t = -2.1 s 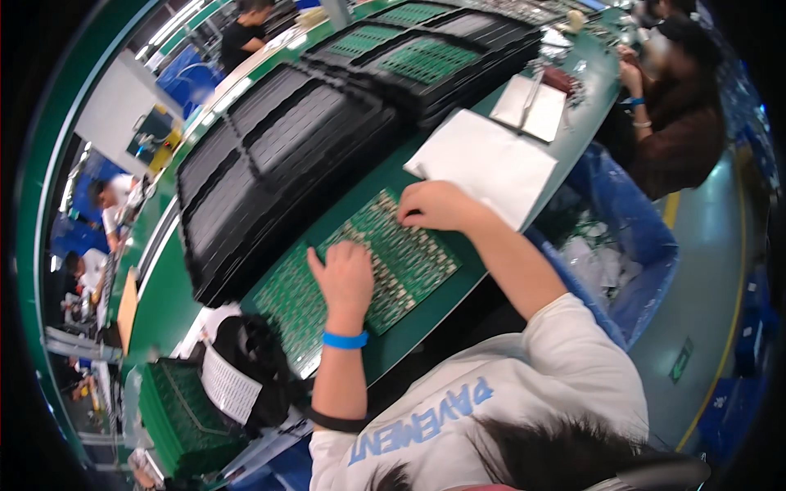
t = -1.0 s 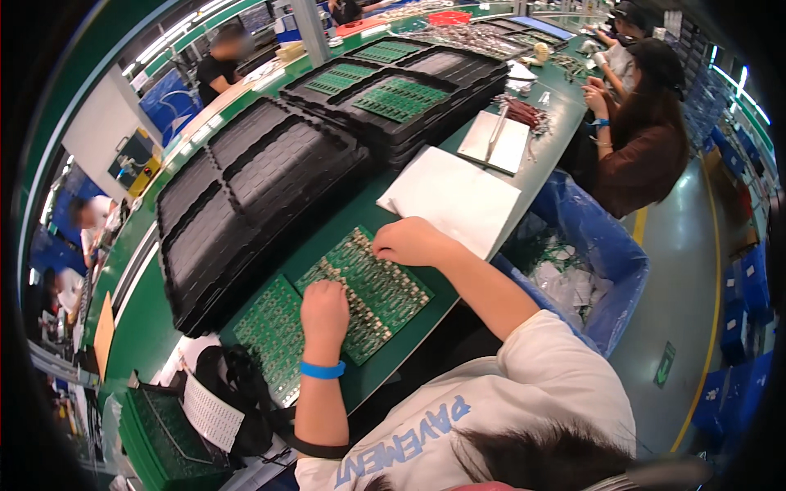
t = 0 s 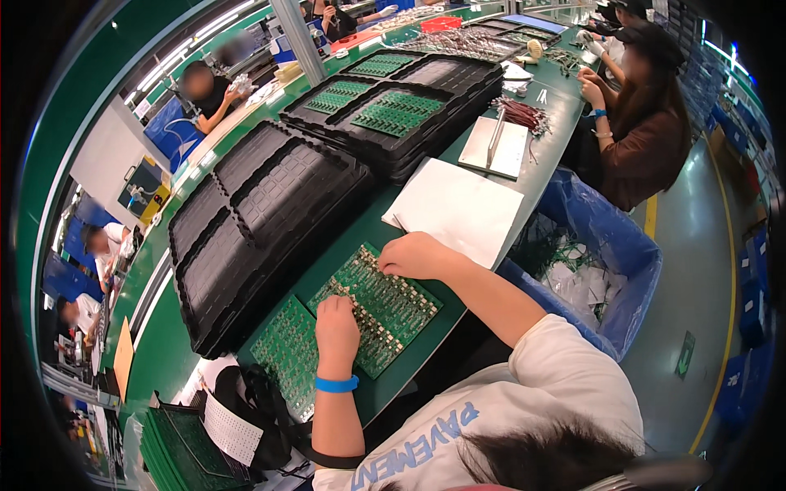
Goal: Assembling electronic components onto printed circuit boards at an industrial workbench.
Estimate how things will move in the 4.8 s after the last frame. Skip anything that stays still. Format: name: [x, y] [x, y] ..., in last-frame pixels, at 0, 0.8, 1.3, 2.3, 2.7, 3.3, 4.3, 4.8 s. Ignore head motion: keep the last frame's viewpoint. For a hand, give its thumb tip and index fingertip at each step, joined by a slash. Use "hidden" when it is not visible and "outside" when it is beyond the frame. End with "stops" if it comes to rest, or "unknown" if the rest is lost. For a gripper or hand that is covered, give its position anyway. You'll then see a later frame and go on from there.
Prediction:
right hand: [396, 271]/[393, 267] [392, 269]/[391, 267] [394, 264]/[392, 258] [409, 268]/[405, 267] [411, 269]/[407, 269] [412, 268]/[405, 269] [412, 267]/[405, 270] [413, 268]/[411, 274]

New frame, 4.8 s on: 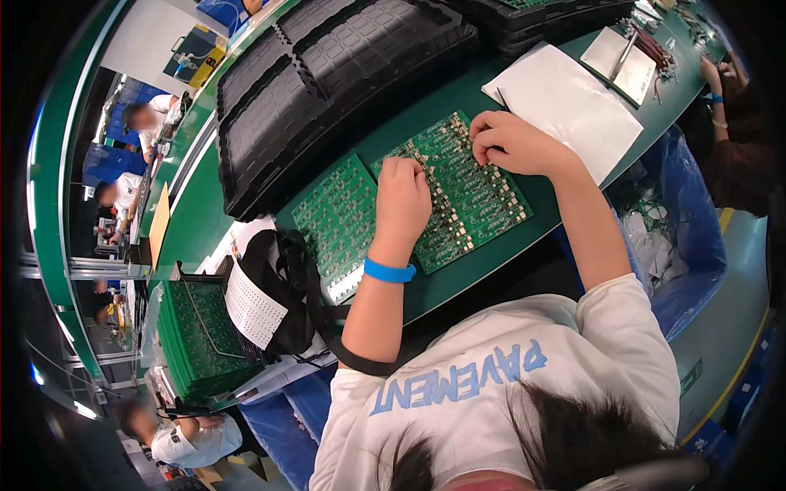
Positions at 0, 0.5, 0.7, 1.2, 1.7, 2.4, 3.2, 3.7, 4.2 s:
left hand: [432, 173]/[427, 170] [438, 169]/[435, 167] [438, 169]/[434, 169] [436, 167]/[431, 166] [435, 169]/[433, 165] [431, 169]/[431, 166] [432, 174]/[428, 175] [447, 181]/[441, 184] [446, 185]/[443, 183]
right hand: [499, 152]/[497, 158] [499, 150]/[496, 156] [499, 150]/[498, 155] [500, 149]/[498, 156] [502, 146]/[500, 150] [503, 157]/[501, 152] [501, 155]/[500, 152] [499, 153]/[501, 150] [492, 140]/[487, 134]

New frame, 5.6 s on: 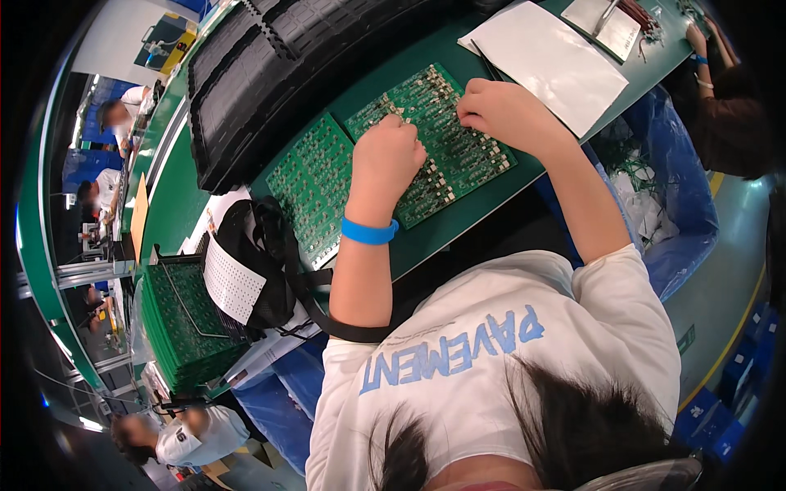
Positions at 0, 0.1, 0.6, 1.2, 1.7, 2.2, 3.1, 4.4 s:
left hand: [424, 140]/[419, 142] [425, 141]/[420, 143] [426, 143]/[423, 143] [429, 140]/[423, 140] [435, 140]/[424, 143] [410, 148]/[404, 147] [407, 161]/[402, 161] [363, 244]/[359, 238]
right hand: [476, 116]/[476, 113] [476, 116]/[476, 111] [474, 232]/[463, 225] [600, 449]/[585, 461] [450, 305]/[439, 309] [490, 188]/[482, 187] [489, 182]/[490, 172] [457, 276]/[462, 267]

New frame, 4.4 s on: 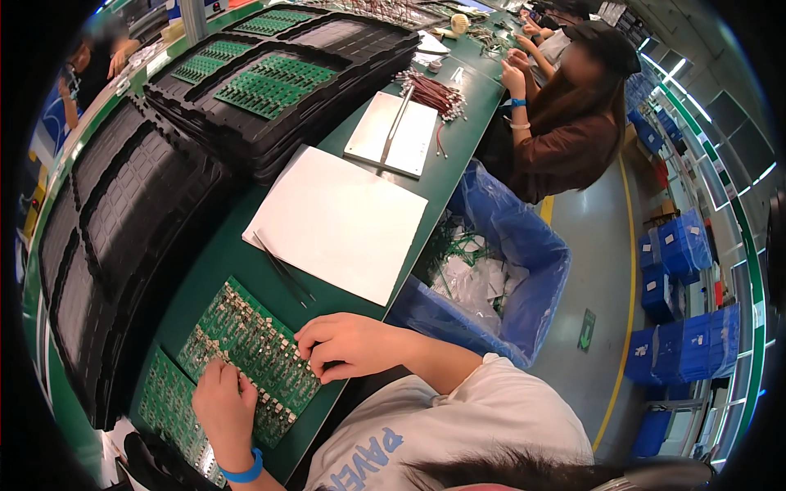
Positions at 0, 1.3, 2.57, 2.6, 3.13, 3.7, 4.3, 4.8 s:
left hand: [247, 379]/[242, 375] [231, 372]/[226, 369] [236, 364]/[232, 362] [235, 363]/[231, 361] [239, 366]/[234, 367] [241, 361]/[239, 360] [269, 337]/[269, 339] [281, 319]/[274, 319]
right hand: [334, 375]/[334, 366] [312, 370]/[315, 362] [313, 362]/[315, 354] [314, 361]/[315, 353] [311, 361]/[314, 354] [314, 353]/[315, 344] [341, 324]/[341, 315] [323, 352]/[298, 342]

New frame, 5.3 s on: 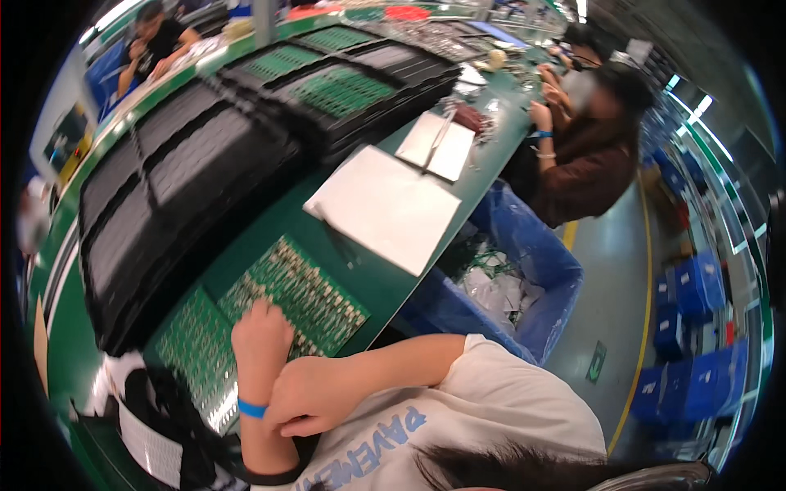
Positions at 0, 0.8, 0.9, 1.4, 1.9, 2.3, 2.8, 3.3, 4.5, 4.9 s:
left hand: [288, 321]/[285, 322] [278, 324]/[276, 320] [277, 325]/[277, 320] [287, 319]/[288, 316] [291, 300]/[291, 303] [317, 283]/[316, 281] [313, 280]/[310, 275] [306, 278]/[307, 279] stops
right hand: [299, 429]/[287, 428] [341, 308]/[334, 307] [339, 306]/[333, 305] [348, 302]/[342, 301] [350, 285]/[345, 283] [376, 256]/[371, 254] [373, 260]/[367, 257] [420, 468]/[414, 470] [412, 477]/[406, 470] [407, 477]/[401, 467]

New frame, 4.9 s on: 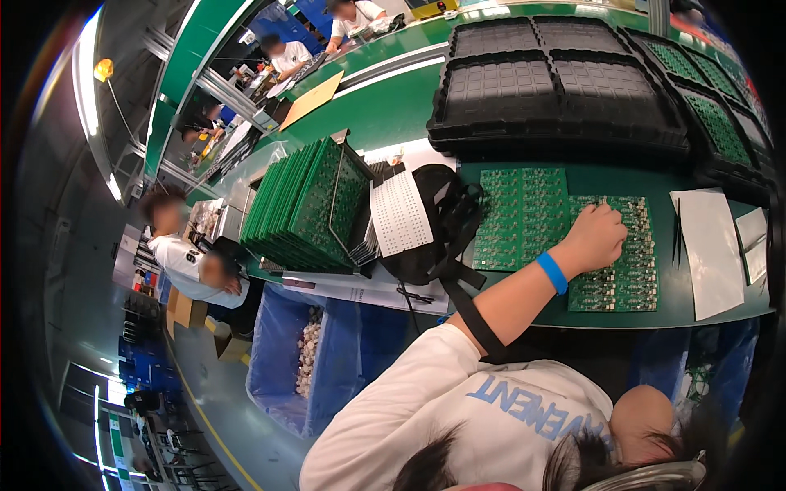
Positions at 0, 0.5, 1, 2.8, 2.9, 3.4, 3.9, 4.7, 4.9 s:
left hand: [624, 239]/[624, 242] [625, 240]/[625, 243] [624, 238]/[624, 238] [280, 459]/[236, 459] [289, 439]/[250, 437] [603, 302]/[621, 277] [609, 278]/[614, 266] [611, 262]/[610, 260] [611, 254]/[610, 253]
right hand: [557, 431]/[568, 420] [559, 441]/[572, 427] [586, 445]/[600, 431] unknown

